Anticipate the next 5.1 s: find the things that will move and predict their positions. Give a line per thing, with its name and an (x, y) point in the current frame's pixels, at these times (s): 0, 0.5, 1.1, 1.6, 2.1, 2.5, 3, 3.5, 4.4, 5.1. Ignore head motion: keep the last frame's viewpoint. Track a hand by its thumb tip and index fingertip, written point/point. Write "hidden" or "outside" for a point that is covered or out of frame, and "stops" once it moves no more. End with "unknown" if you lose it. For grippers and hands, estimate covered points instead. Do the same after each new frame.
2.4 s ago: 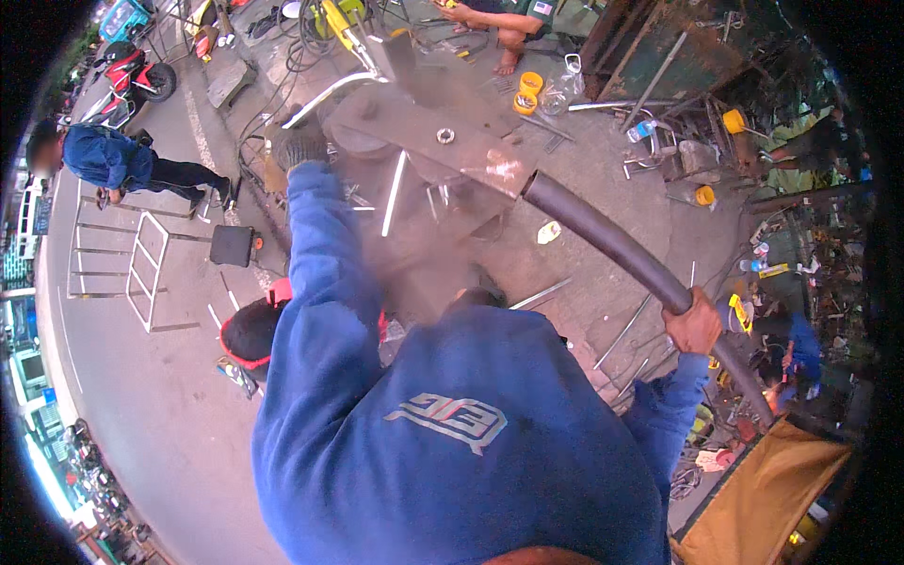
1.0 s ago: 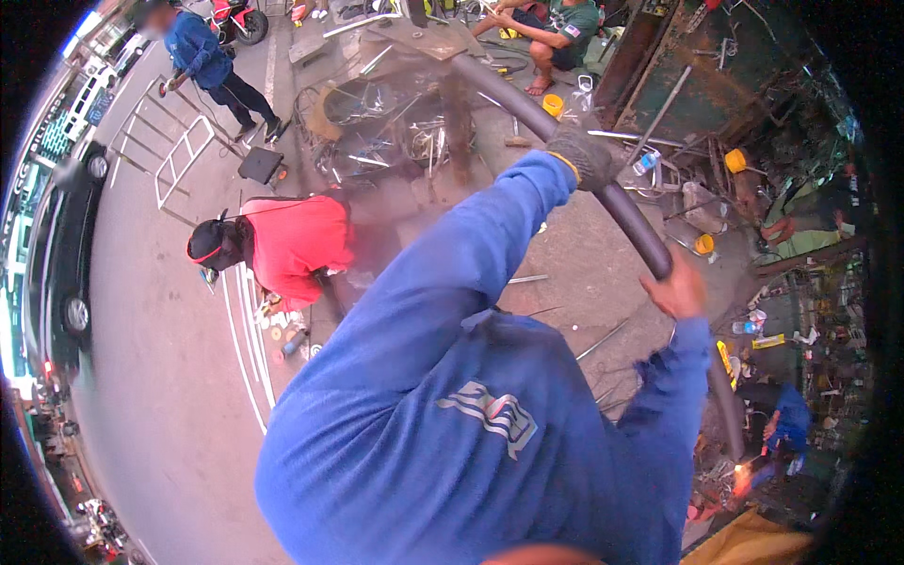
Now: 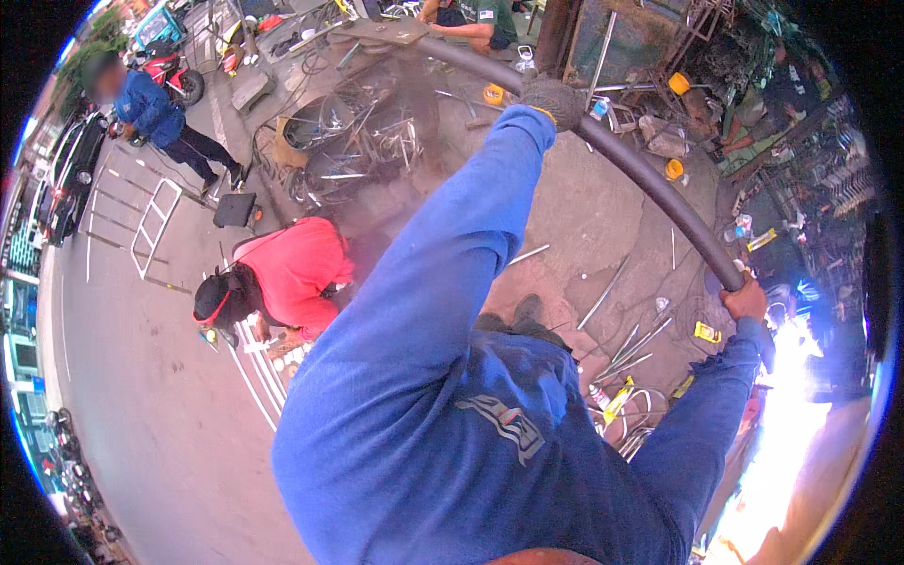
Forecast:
long dark pipe-bender lever: (593, 133) (586, 141) (580, 138) (594, 145) (584, 151) (567, 168) (563, 148) (570, 177) (555, 171) (532, 177)
left hand: (576, 101)/(568, 104) (573, 107)/(566, 108) (681, 218)/(665, 211) (730, 276)/(712, 265) (714, 312)/(698, 296) (698, 337)/(683, 323) (699, 326)/(693, 311) (686, 374)/(683, 351) (665, 398)/(667, 386) (649, 423)/(651, 402)
right hand: (724, 294)/(741, 272) (720, 314)/(739, 292) (714, 298)/(729, 281) (719, 304)/(736, 289) (711, 340)/(737, 321) (690, 377)/(718, 362) (704, 353)/(729, 342) (675, 407)/(709, 397) (661, 437)/(697, 431) (633, 454)/(671, 445)

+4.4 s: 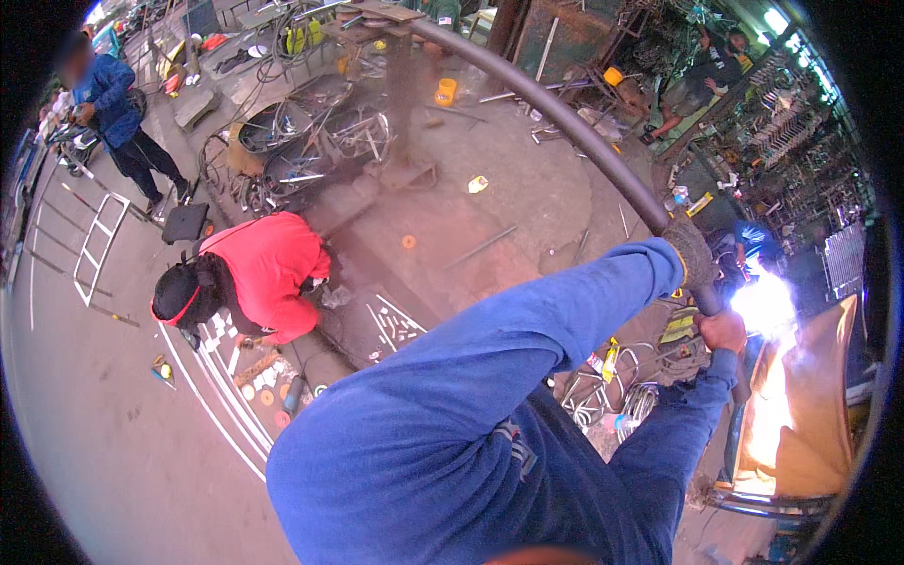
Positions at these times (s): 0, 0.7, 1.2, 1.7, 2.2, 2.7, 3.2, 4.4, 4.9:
long dark pipe-bender lever: (562, 116) (546, 120) (541, 126) (546, 125) (533, 134) (537, 156) (527, 145) (515, 147) (504, 152)
left hand: (699, 272)/(694, 267) (699, 291)/(691, 276) (687, 319)/(690, 303) (685, 330)/(676, 312) (662, 338)/(659, 327) (651, 368)/(644, 353) (652, 371)/(646, 358) (640, 398)/(625, 379) (618, 402)/(617, 388)
right hand: (701, 320)/(726, 305) (690, 337)/(714, 319) (680, 367)/(707, 353) (677, 376)/(705, 359) (663, 391)/(694, 374) (646, 419)/(678, 403) (639, 427)/(675, 410) (624, 448)/(666, 430) (615, 456)/(646, 438)

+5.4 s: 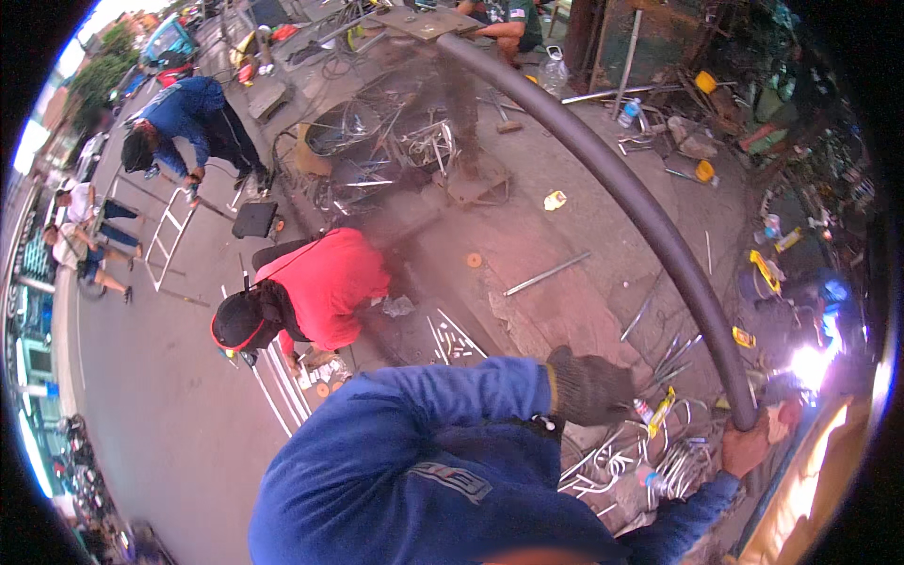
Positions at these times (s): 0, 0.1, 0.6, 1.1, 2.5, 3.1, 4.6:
long dark pipe-bender lever: (600, 158) (603, 148) (603, 105) (566, 55) (519, 41) (510, 1) outside
bent silver metal tube: (362, 44) (362, 44) (362, 44) (362, 44) (385, 82) (402, 61) (420, 37)
yellow-handled locking pliers: hidden hidden outside outside outside outside (366, 21)
left hand: (607, 412)/(611, 401) (581, 373)/(576, 365) (477, 398)/(467, 413) (427, 132)/(410, 141) (356, 110)/(349, 121) (378, 91)/(348, 97) (394, 70)/(381, 90)
right hand: (733, 421)/(761, 406) (760, 378)/(783, 361) (778, 229)/(786, 206) (668, 102)/(676, 81) (586, 18)/(584, 2) outside (342, 15)/(347, 21)

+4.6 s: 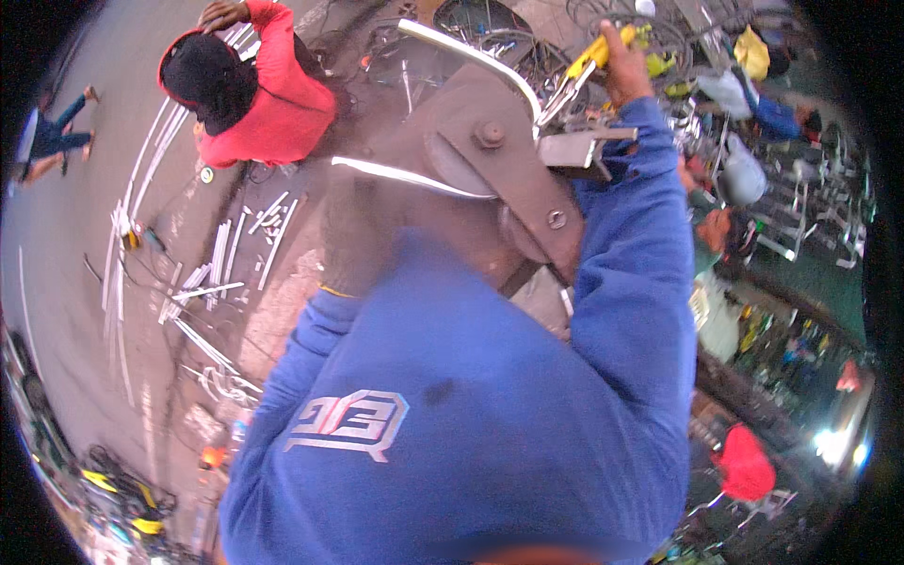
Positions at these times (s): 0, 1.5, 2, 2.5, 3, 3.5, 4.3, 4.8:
bent silver metal tube: (487, 196) (482, 192) (492, 198) (482, 200) (479, 200) (485, 202) (459, 189) (454, 180)
yellow-handled locking pliers: (579, 71) (573, 77) (583, 77) (596, 85) (600, 88) (592, 51) (796, 263) (742, 253)
left hand: (385, 179)/(371, 155) (302, 138)/(358, 118) (366, 124)/(369, 124) (378, 118)/(371, 112) (364, 113)/(364, 100) (370, 120)/(365, 107) (342, 105)/(354, 98) (333, 96)/(341, 107)
right hand: (604, 27)/(602, 34) (617, 24)/(624, 23) (596, 27)/(618, 30) (611, 103)/(625, 71) (610, 105)/(634, 81) (623, 68)/(659, 64) (742, 222)/(749, 189) (746, 243)/(734, 203)

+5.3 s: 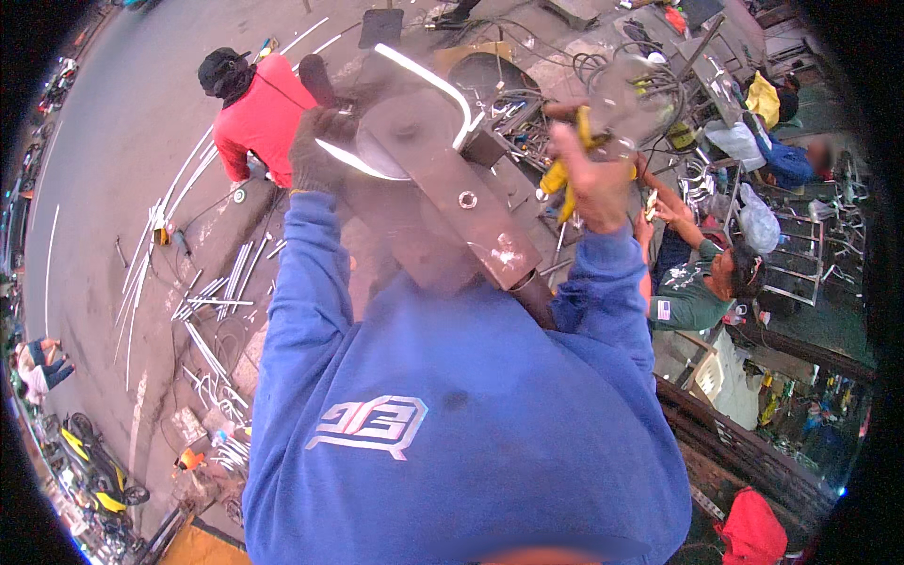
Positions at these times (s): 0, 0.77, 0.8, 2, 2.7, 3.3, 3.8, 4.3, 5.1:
bent silver metal tube: (405, 178) (423, 194) (423, 194) (404, 190) (370, 220) (210, 285) (290, 304) (308, 356) (316, 393)
yellow-handled locking pliers: (593, 138) (532, 73) (536, 70) (703, 272) (682, 291) (652, 288) (632, 271) (609, 234) (604, 221)
flat metal strip: hidden hidden hidden (634, 226) (611, 255) (589, 276) hidden hidden hidden
left hand: (312, 113)/(324, 114) (302, 144)/(318, 144) (302, 142)/(318, 142) (341, 129)/(344, 122) (270, 172)/(324, 153) (181, 260)/(183, 243) (296, 293)/(289, 290) (294, 366)/(285, 355) (301, 402)/(294, 393)
right hand: (551, 129)/(561, 109) (494, 83)/(508, 73) (496, 79)/(511, 70) (710, 246)/(716, 243) (677, 263)/(681, 259) (638, 264)/(646, 254) (611, 251)/(616, 242) (593, 222)/(612, 209) (583, 212)/(596, 202)

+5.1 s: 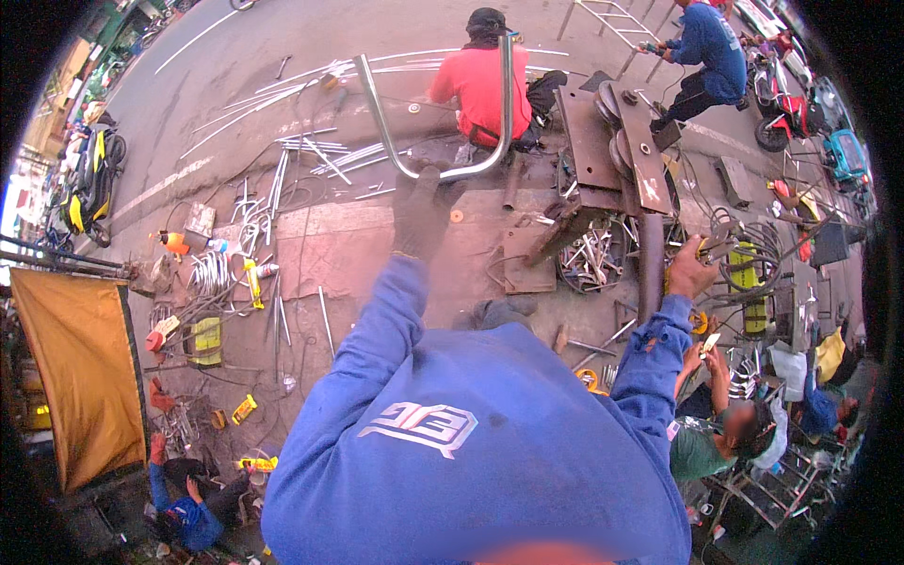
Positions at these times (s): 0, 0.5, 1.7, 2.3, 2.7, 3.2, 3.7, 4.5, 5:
bent silver metal tube: (445, 177) (459, 141) (491, 239) (487, 256) (483, 261) (474, 263) (465, 268) (409, 214) (420, 217)
yellow-handled locking pliers: (702, 254) (707, 257) (593, 216) (585, 222) (573, 229) (557, 230) (550, 241) (559, 247) (562, 240)
flat metal strip: hidden hidden (541, 287) (546, 290) (540, 295) (530, 296) (521, 299) (521, 294) (526, 301)
left hand: (430, 169)/(428, 163) (479, 172)/(478, 155) (484, 243)/(508, 201) (438, 240)/(436, 210) (424, 238)/(432, 223) (421, 247)/(426, 226) (447, 262)/(444, 247) (395, 227)/(390, 220) (395, 215)/(388, 209)
right hand: (693, 234)/(702, 240) (705, 235)/(716, 243) (565, 216)/(561, 201) (572, 216)/(564, 201) (552, 221)/(553, 208) (535, 228)/(536, 218) (524, 245)/(524, 232) (540, 237)/(547, 219) (529, 237)/(540, 222)

